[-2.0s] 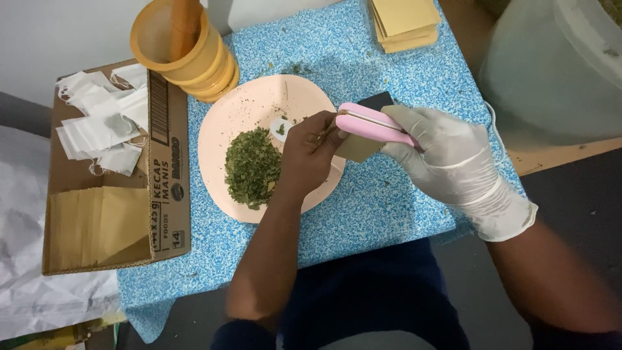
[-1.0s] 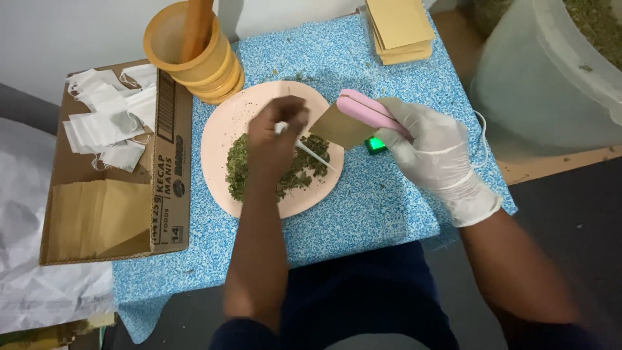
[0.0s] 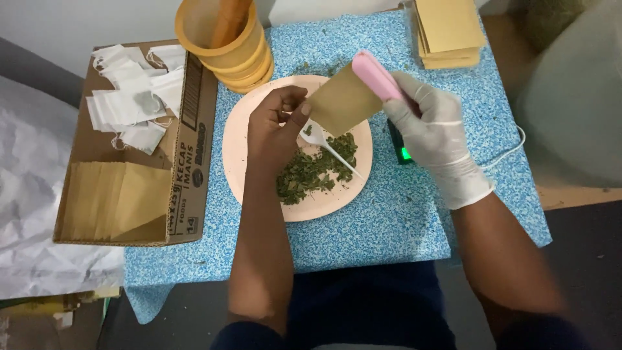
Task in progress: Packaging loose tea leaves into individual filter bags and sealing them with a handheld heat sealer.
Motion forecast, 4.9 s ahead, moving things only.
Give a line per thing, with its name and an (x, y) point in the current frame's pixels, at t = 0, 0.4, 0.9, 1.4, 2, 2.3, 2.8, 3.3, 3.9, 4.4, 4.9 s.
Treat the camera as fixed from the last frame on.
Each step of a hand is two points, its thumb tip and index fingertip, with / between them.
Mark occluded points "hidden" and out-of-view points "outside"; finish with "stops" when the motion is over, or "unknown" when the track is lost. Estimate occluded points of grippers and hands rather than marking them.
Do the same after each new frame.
pink handheld heat sealer: (380, 81) (362, 68) (363, 85) (366, 84) (364, 86) (361, 88) stops
brown kraft paper pouch: (345, 99) (328, 90) (331, 100) (332, 102) (333, 103) (330, 105) stops
left hand: (308, 104)/(303, 91) (292, 95)/(289, 85) (299, 97)/(298, 86) (304, 100)/(302, 89) (306, 102)/(306, 91) (307, 105)/(307, 94) stops
right hand: (382, 101)/(386, 77) (364, 85)/(363, 65) (365, 104)/(371, 77) (367, 102)/(373, 77) (369, 104)/(375, 78) (365, 107)/(372, 81) (360, 110)/(367, 82) stops

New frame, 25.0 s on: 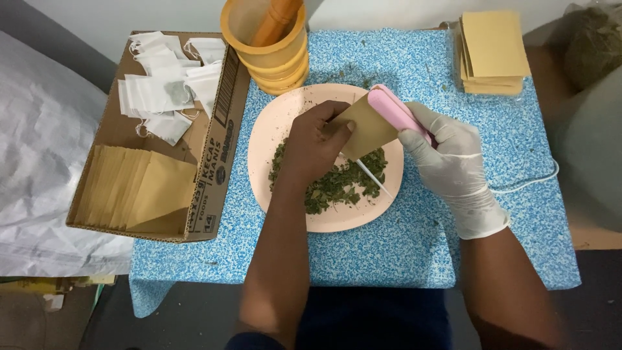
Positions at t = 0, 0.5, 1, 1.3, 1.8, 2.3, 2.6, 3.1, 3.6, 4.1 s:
pink handheld heat sealer: (398, 113) (396, 113) (398, 114) (398, 113) (397, 113) (398, 116) (476, 74) (495, 131) (493, 135) (492, 136)
brown kraft paper pouch: (364, 125) (363, 126) (365, 126) (365, 126) (364, 126) (364, 127) (364, 120) (358, 113) (363, 115) (366, 117)
left hand: (350, 120)/(355, 110) (349, 120)/(356, 109) (349, 121)/(353, 110) (349, 119)/(354, 109) (348, 120)/(355, 110) (352, 127)/(357, 113) (349, 119)/(349, 107) (344, 112)/(343, 101) (350, 115)/(347, 105) (357, 117)/(352, 106)
right hand: (398, 129)/(409, 103) (397, 129)/(410, 103) (398, 130)/(410, 104) (397, 130)/(410, 103) (397, 129)/(410, 102) (395, 133)/(410, 101) (461, 92)/(465, 65) (489, 143)/(511, 137) (484, 150)/(511, 138) (483, 149)/(513, 132)

